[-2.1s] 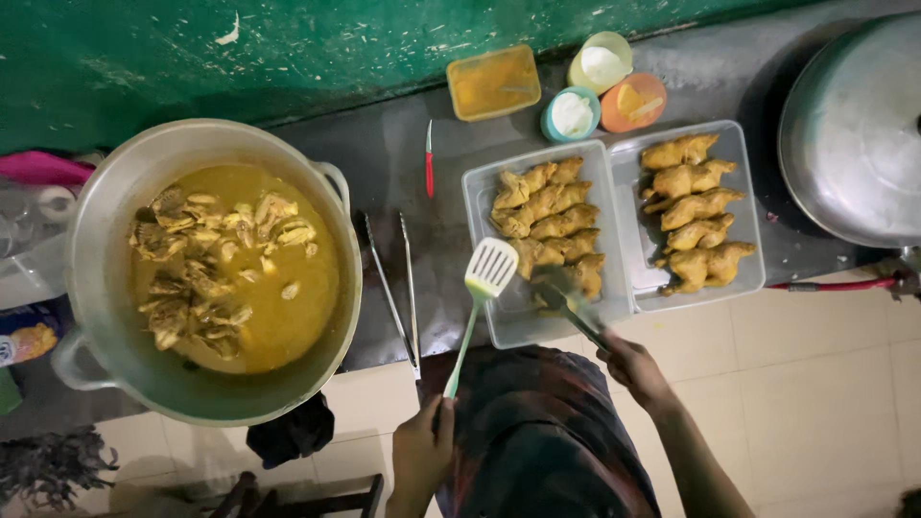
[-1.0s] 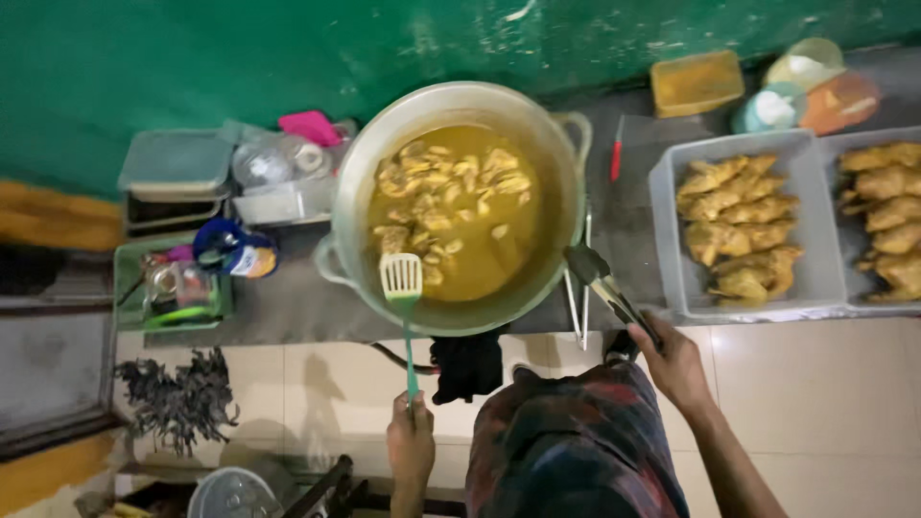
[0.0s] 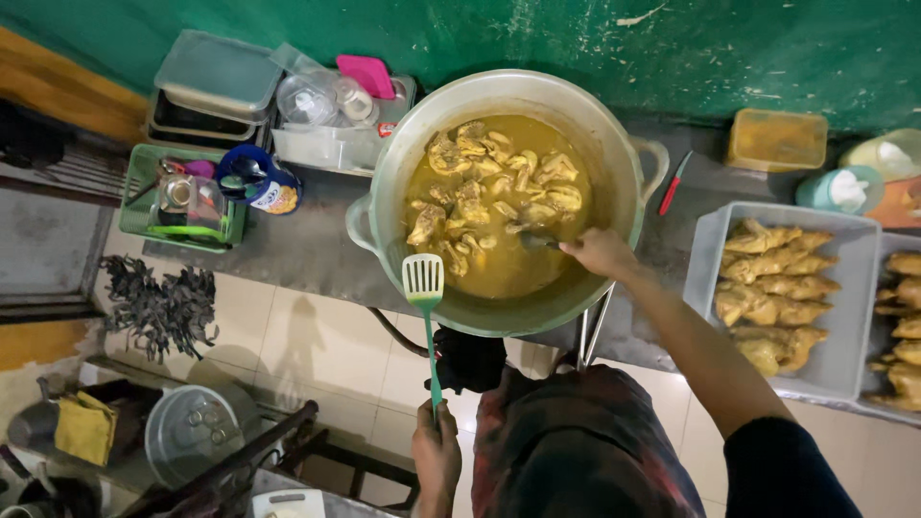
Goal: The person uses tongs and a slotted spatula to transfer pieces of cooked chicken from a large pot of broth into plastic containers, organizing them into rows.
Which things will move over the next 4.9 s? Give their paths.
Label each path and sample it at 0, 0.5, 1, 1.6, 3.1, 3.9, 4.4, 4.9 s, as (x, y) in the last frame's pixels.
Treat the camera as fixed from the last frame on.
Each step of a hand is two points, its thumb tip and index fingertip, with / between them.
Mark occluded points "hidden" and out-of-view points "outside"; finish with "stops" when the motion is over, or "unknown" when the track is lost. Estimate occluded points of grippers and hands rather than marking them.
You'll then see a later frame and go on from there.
green and white slotted spatula: (426, 308) (442, 293) (438, 303) (440, 309) (539, 302) (551, 308) (549, 307) (523, 295)
black-tipped tongs: (547, 239) (562, 247) (536, 232) (529, 265) (592, 301) (601, 317) (589, 317) (588, 317)
cooked chicken piece: hidden hidden (510, 227) (498, 264) (584, 268) (597, 281) (584, 276) (583, 277)
left hand: (440, 406)/(448, 406) (454, 390)/(459, 389) (452, 401)/(456, 400) (448, 404)/(448, 401) (504, 383)/(510, 377) (516, 389)/(522, 382) (524, 396)/(520, 382) (508, 393)/(502, 380)
right hand: (575, 253)/(577, 243) (582, 263)/(597, 237) (545, 239)/(570, 245) (543, 260)/(561, 264) (612, 327)/(611, 329) (607, 344)/(623, 344) (589, 345)/(613, 331) (587, 348)/(612, 334)

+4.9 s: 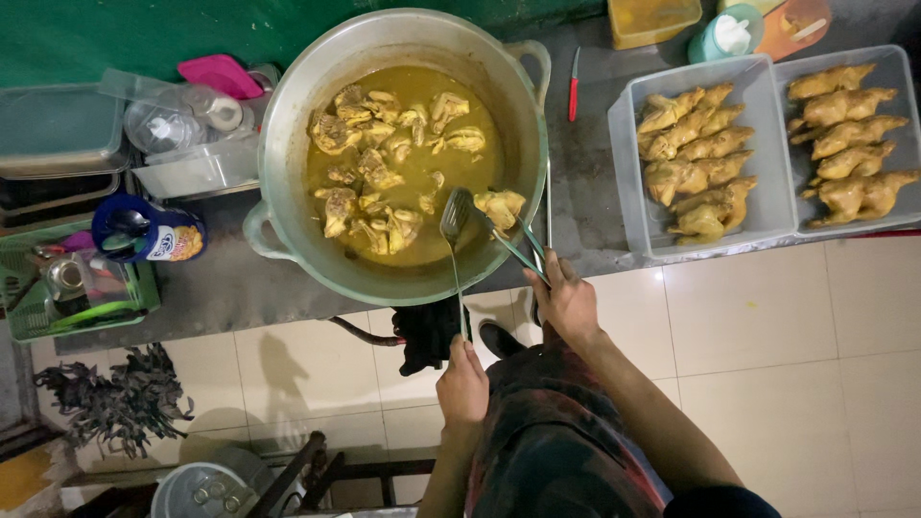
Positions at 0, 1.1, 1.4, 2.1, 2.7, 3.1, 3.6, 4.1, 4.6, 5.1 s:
green and white slotted spatula: (452, 248) (449, 252) (468, 252) (493, 211) (639, 198) (667, 207) (677, 208) stops
black-tipped tongs: (518, 245) (516, 247) (517, 233) (601, 183) (733, 192) (730, 211) (713, 215) (713, 214) (731, 220) (706, 225)
cooked chicken piece: (499, 207) (499, 206) (505, 198) (578, 152) (692, 169) (691, 183) (677, 189) stops
left hand: (470, 350)/(462, 339) (459, 353)/(452, 344) (468, 357)/(470, 348) (514, 316)/(519, 316) (642, 300)/(631, 295) (672, 293)/(659, 288) (679, 289)/(668, 285) (675, 287)/(661, 283) (677, 288)/(665, 281) (677, 284)/(667, 278)
right hand: (528, 275)/(547, 253) (525, 274)/(545, 253) (535, 258)/(540, 275) (631, 206)/(633, 235) (765, 211)/(764, 202) (747, 229)/(753, 211) (727, 232)/(731, 202) (726, 229)/(738, 213) (740, 242)/(754, 218) (716, 237)/(723, 230)

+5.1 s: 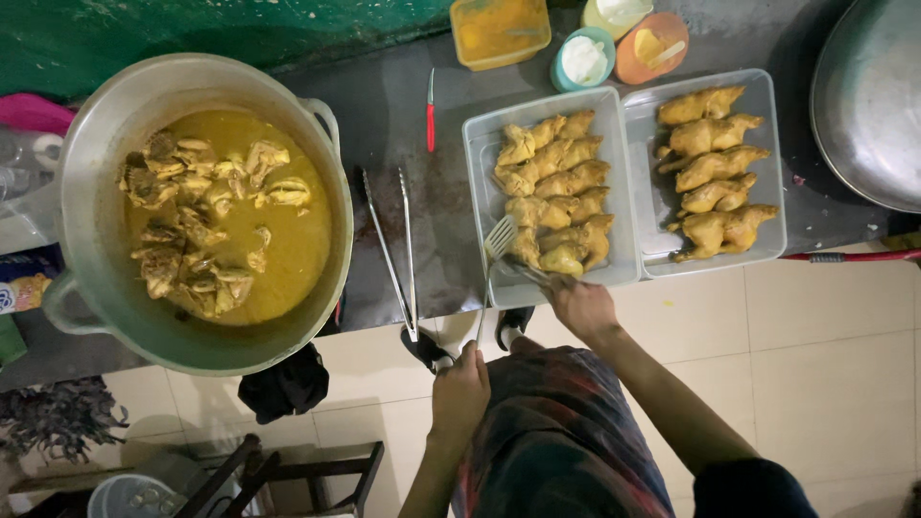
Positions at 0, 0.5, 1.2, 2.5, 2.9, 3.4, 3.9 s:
green and white slotted spatula: (491, 265) (492, 260) (489, 263) (494, 233) stops
black-tipped tongs: (538, 276) (544, 264) (549, 270) (564, 173) (577, 193) (563, 180) (544, 195)
left hand: (480, 355)/(477, 346) (479, 353)/(477, 345) (477, 362)/(476, 355) (502, 300)/(500, 302) (505, 298)/(500, 293) (497, 299)/(495, 299) (497, 296)/(496, 298)
right hand: (545, 292)/(556, 281) (558, 276)/(576, 270) (565, 284)/(577, 271) (578, 190)/(586, 184) (591, 202)/(600, 196) (589, 189)/(598, 197) (571, 195)/(573, 195)

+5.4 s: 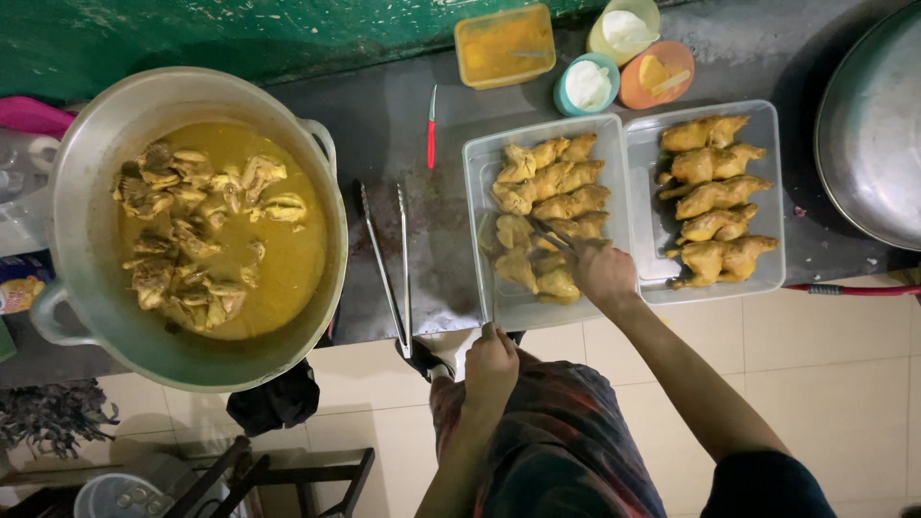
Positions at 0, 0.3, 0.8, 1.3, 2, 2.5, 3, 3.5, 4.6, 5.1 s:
green and white slotted spatula: (491, 262) (490, 262) (489, 263) (486, 271) (485, 278) (487, 280) (489, 276) (487, 278) (481, 289) (484, 286)
black-tipped tongs: (555, 240) (572, 239) (554, 253) (549, 305) (550, 295) (550, 303) (528, 290) (533, 285) (540, 298) (533, 301)
left hand: (500, 333)/(498, 333) (498, 334)/(495, 334) (496, 332)/(493, 335) (486, 338)/(482, 342) (483, 344)/(481, 352) (487, 346)/(485, 353) (492, 345)/(487, 350) (485, 348)/(478, 349) (475, 382)/(469, 373) (472, 390)/(467, 376)
right hand: (566, 257)/(572, 259) (584, 266)/(594, 263) (573, 270)/(577, 260) (565, 321)/(571, 311) (571, 315)/(570, 309) (563, 323)/(570, 313) (539, 313)/(552, 322) (549, 305)/(554, 294) (552, 313)/(564, 304) (547, 323)/(560, 305)

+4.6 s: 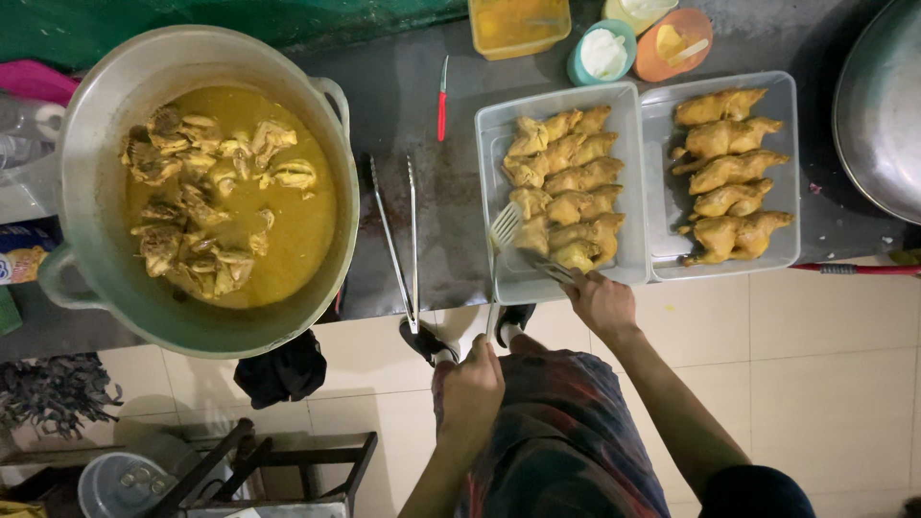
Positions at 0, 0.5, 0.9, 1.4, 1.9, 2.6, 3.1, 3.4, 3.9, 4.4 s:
green and white slotted spatula: (497, 255) (498, 253) (488, 243) (476, 231) (487, 231) (495, 228) (494, 233) (495, 233) (498, 230) (496, 240)
black-tipped tongs: (553, 270) (546, 273) (552, 273) (549, 243) (568, 218) (557, 258) (572, 253) (579, 263) (555, 282) (562, 268)
left hand: (489, 348)/(483, 339) (485, 357)/(480, 345) (479, 348)/(475, 337) (472, 343)/(466, 331) (468, 323)/(468, 317) (471, 322)/(469, 318) (472, 331)/(471, 326) (474, 332)/(471, 319) (475, 328)/(471, 317) (472, 337)/(470, 325)
right hand: (565, 286)/(577, 278) (560, 295)/(573, 278) (565, 288)/(581, 292) (562, 263)/(572, 265) (575, 232)/(587, 240) (569, 278)/(579, 274) (578, 271)/(590, 274) (587, 285)/(598, 274) (552, 284)/(563, 285) (567, 282)/(585, 280)

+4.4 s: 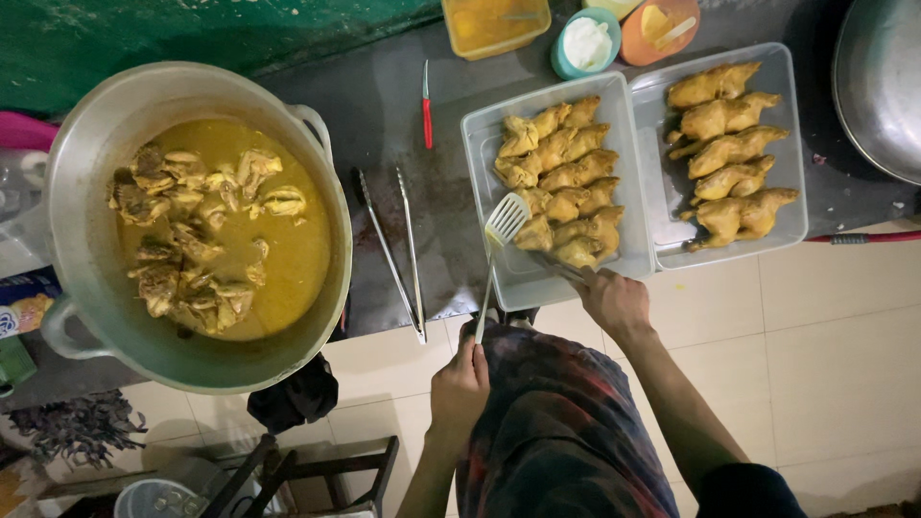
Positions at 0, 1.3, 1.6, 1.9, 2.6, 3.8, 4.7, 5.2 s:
green and white slotted spatula: (494, 250) (459, 228) (400, 251) (298, 290) (189, 341) (181, 334) (181, 352) (158, 372)
black-tipped tongs: (564, 269) (574, 281) (580, 296) (566, 286) (289, 226) (241, 347) (238, 303) (263, 339)
cooked chicken piece: (282, 201) (282, 201) (282, 201) (282, 201) (282, 201) (254, 304) (278, 309) (262, 315)
left hand: (479, 352)/(476, 340) (462, 364)/(463, 350) (433, 390)/(441, 378) (359, 398)/(372, 388) (222, 436)/(242, 426) (164, 422)/(184, 410) (169, 455)/(187, 453) (142, 478)/(164, 469)
right hand: (571, 284)/(589, 278) (592, 306)/(596, 314) (607, 321)/(598, 350) (598, 316)/(575, 328) (310, 248)/(311, 206) (271, 364)/(260, 338) (250, 300)/(292, 297) (269, 366)/(293, 331)

